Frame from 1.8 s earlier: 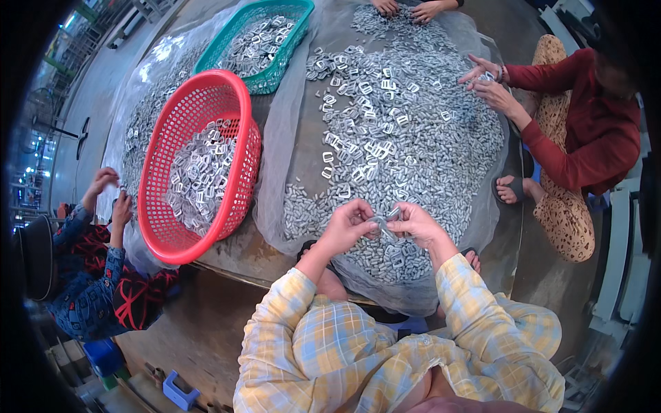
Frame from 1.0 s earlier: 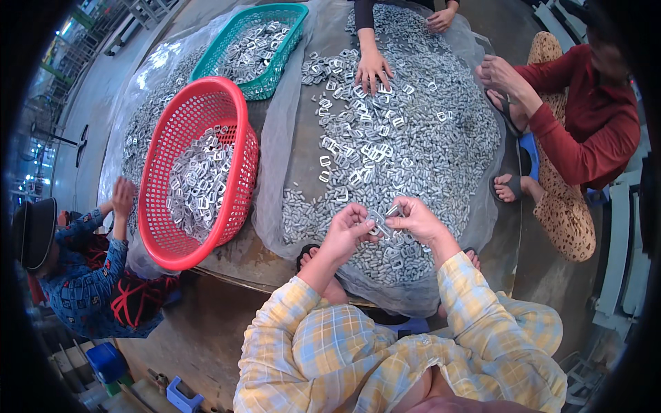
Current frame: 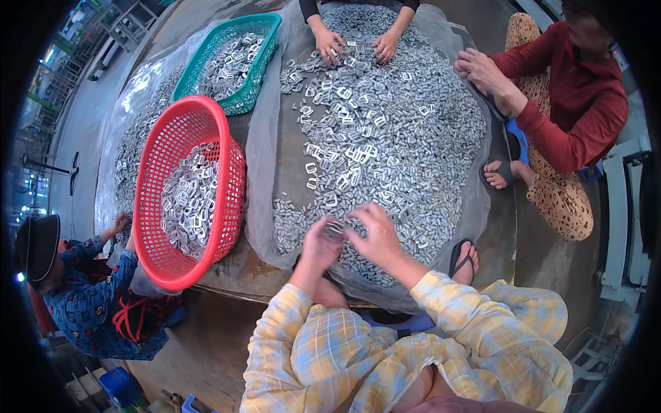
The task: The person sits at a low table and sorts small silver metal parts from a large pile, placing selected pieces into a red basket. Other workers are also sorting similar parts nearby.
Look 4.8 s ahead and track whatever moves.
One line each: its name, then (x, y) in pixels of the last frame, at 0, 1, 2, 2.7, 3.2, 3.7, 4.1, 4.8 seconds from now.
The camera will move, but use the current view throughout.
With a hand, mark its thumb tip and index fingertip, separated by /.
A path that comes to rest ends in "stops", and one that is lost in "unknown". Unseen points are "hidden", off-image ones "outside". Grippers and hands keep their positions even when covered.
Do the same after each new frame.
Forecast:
bunch of silver buckles: (354, 226) (422, 204) (421, 208) (417, 200) (444, 204) (420, 221) (412, 231) (354, 240)
silver buckle: hidden hidden hidden hidden hidden (312, 201) (292, 198) hidden
left hand: (321, 216)/(333, 217) (343, 217)/(339, 206) (311, 223)/(305, 216) (316, 231)/(307, 215) (306, 223)/(303, 216) (307, 211)/(302, 198) (286, 202)/(281, 195) (351, 222)/(355, 229)
right hand: (355, 230)/(357, 215) (426, 203)/(422, 197) (415, 207)/(417, 207) (414, 205)/(416, 196) (457, 198)/(444, 196) (410, 228)/(416, 222) (406, 240)/(412, 234) (387, 221)/(392, 208)

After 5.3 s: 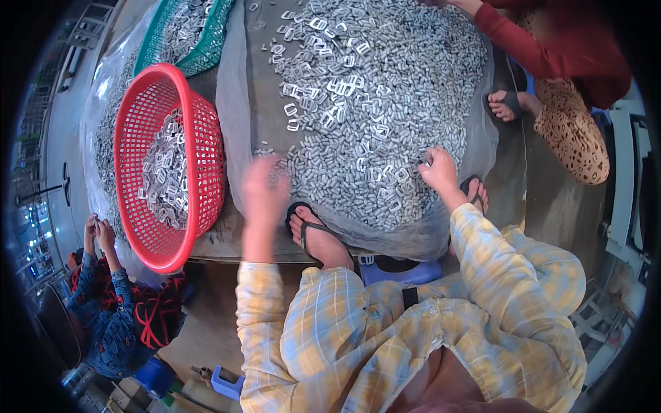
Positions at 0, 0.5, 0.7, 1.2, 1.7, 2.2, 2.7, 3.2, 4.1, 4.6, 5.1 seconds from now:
bunch of silver buckles: hidden hidden hidden (389, 205) (399, 172) (430, 172) (426, 179) (415, 170) (412, 186) (419, 177) (387, 175)
left hand: (285, 177)/(277, 164) (364, 228)/(368, 224) (362, 220)/(364, 216) (371, 186)/(377, 170) (360, 172)/(361, 156) (388, 211)/(393, 188) (381, 194)/(376, 185) (388, 215)/(395, 197) (378, 191)/(381, 172) (366, 177)/(354, 164) (263, 148)/(231, 130)
right hand: (423, 166)/(429, 161) (379, 258)/(376, 251) (365, 263)/(361, 258) (377, 212)/(386, 201) (391, 180)/(399, 166) (431, 167)/(427, 158) (424, 164)/(419, 166) (408, 175)/(411, 162) (407, 194)/(411, 176) (418, 172)/(413, 166) (403, 150)/(375, 158)

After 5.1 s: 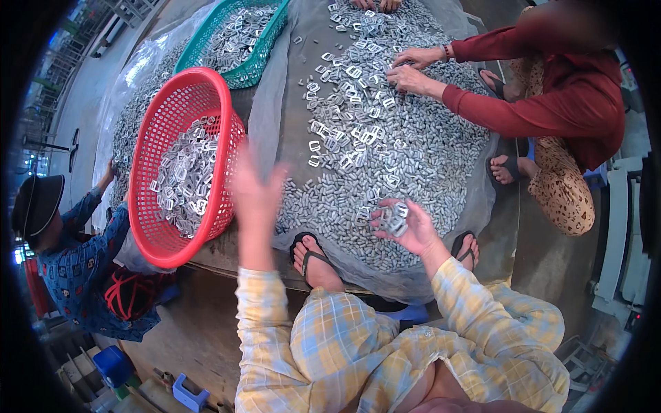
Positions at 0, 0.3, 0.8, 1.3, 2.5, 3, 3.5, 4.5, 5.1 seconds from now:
bunch of silver buckles: (391, 219) (377, 212) hidden hidden hidden hidden hidden hidden hidden
bunch of silver buckles: hidden hidden hidden (427, 217) (433, 212) (444, 213) (430, 216) (401, 223) (396, 224)
left hand: (288, 175)/(263, 151) (381, 225)/(377, 200) (258, 167)/(231, 151) (361, 230)/(365, 207) (374, 218)/(383, 212) (372, 237)/(374, 237) (342, 216)/(357, 209) (365, 216)/(365, 217) (364, 241)/(364, 223)
right hand: (408, 199)/(383, 203) (400, 195)/(379, 197) (420, 232)/(431, 220) (420, 222)/(427, 212) (427, 210)/(428, 211) (448, 207)/(446, 205) (409, 232)/(404, 219) (394, 226)/(398, 224) (393, 227)/(394, 223)

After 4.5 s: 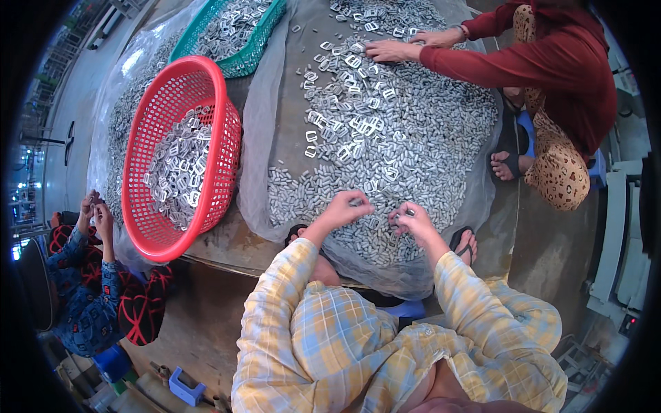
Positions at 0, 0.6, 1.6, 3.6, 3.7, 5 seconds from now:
bunch of silver buckles: (403, 217) (398, 218) (397, 231) (415, 206) (416, 207) (381, 218)
left hand: (367, 208)/(367, 209) (364, 235)/(365, 216) (347, 223)/(348, 210) (331, 200)/(323, 190) (337, 201)/(328, 191) (390, 238)/(382, 203)
right hand: (396, 220)/(400, 217) (395, 221)/(395, 216) (394, 241)/(397, 231) (407, 210)/(416, 207) (407, 211)/(415, 208) (401, 194)/(376, 204)

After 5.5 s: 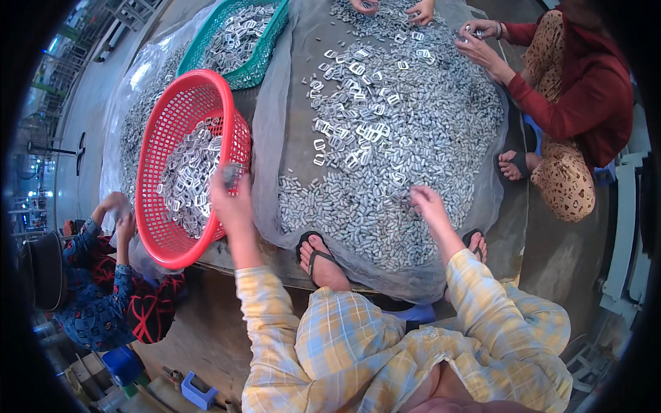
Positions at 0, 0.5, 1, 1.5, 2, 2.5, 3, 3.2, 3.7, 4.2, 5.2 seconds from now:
bunch of silver buckles: hidden hidden hidden hidden hidden hidden hidden (419, 200) (413, 191) (421, 193) (404, 193)
bunch of silver buckles: hidden hidden hidden hidden hidden hidden hidden hidden hidden (354, 183) (375, 189)
left hand: (252, 180)/(234, 166) (382, 255)/(394, 231) (335, 178)/(332, 151) (361, 201)/(378, 178) (365, 192)/(373, 172) (325, 163)/(324, 144) (352, 192)/(348, 185) (352, 176)/(348, 171) (360, 178)/(359, 171) (361, 175)/(358, 174) (375, 205)/(375, 182)
right hand: (407, 194)/(407, 190) (402, 199)/(400, 180) (405, 216)/(402, 205) (398, 201)/(397, 175) (418, 195)/(421, 176) (407, 214)/(405, 196) (404, 216)/(407, 211) (417, 202)/(419, 204) (411, 194)/(416, 183) (413, 200)/(420, 196) (397, 197)/(400, 197)

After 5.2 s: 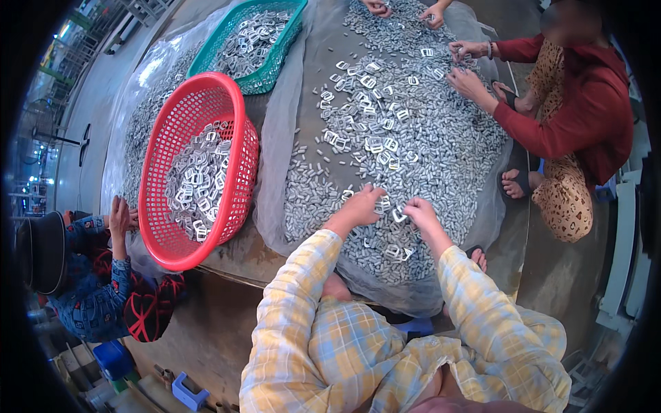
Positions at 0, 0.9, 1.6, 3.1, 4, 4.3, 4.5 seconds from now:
bunch of silver buckles: (409, 208) (404, 222) (426, 216) (372, 233) (420, 230) hidden hidden
bunch of silver buckles: (380, 202) (322, 192) hidden hidden hidden hidden hidden
left hand: (379, 218)/(381, 196) (331, 199)/(331, 186) (356, 235)/(352, 226) (358, 205)/(379, 214) (384, 250)/(388, 240) (387, 260)/(394, 249) (365, 231)/(367, 229)
right hand: (401, 211)/(405, 212) (400, 234)/(405, 219) (422, 212)/(421, 206) (368, 243)/(370, 216) (414, 237)/(421, 229) (420, 230)/(428, 228) (410, 234)/(418, 220)

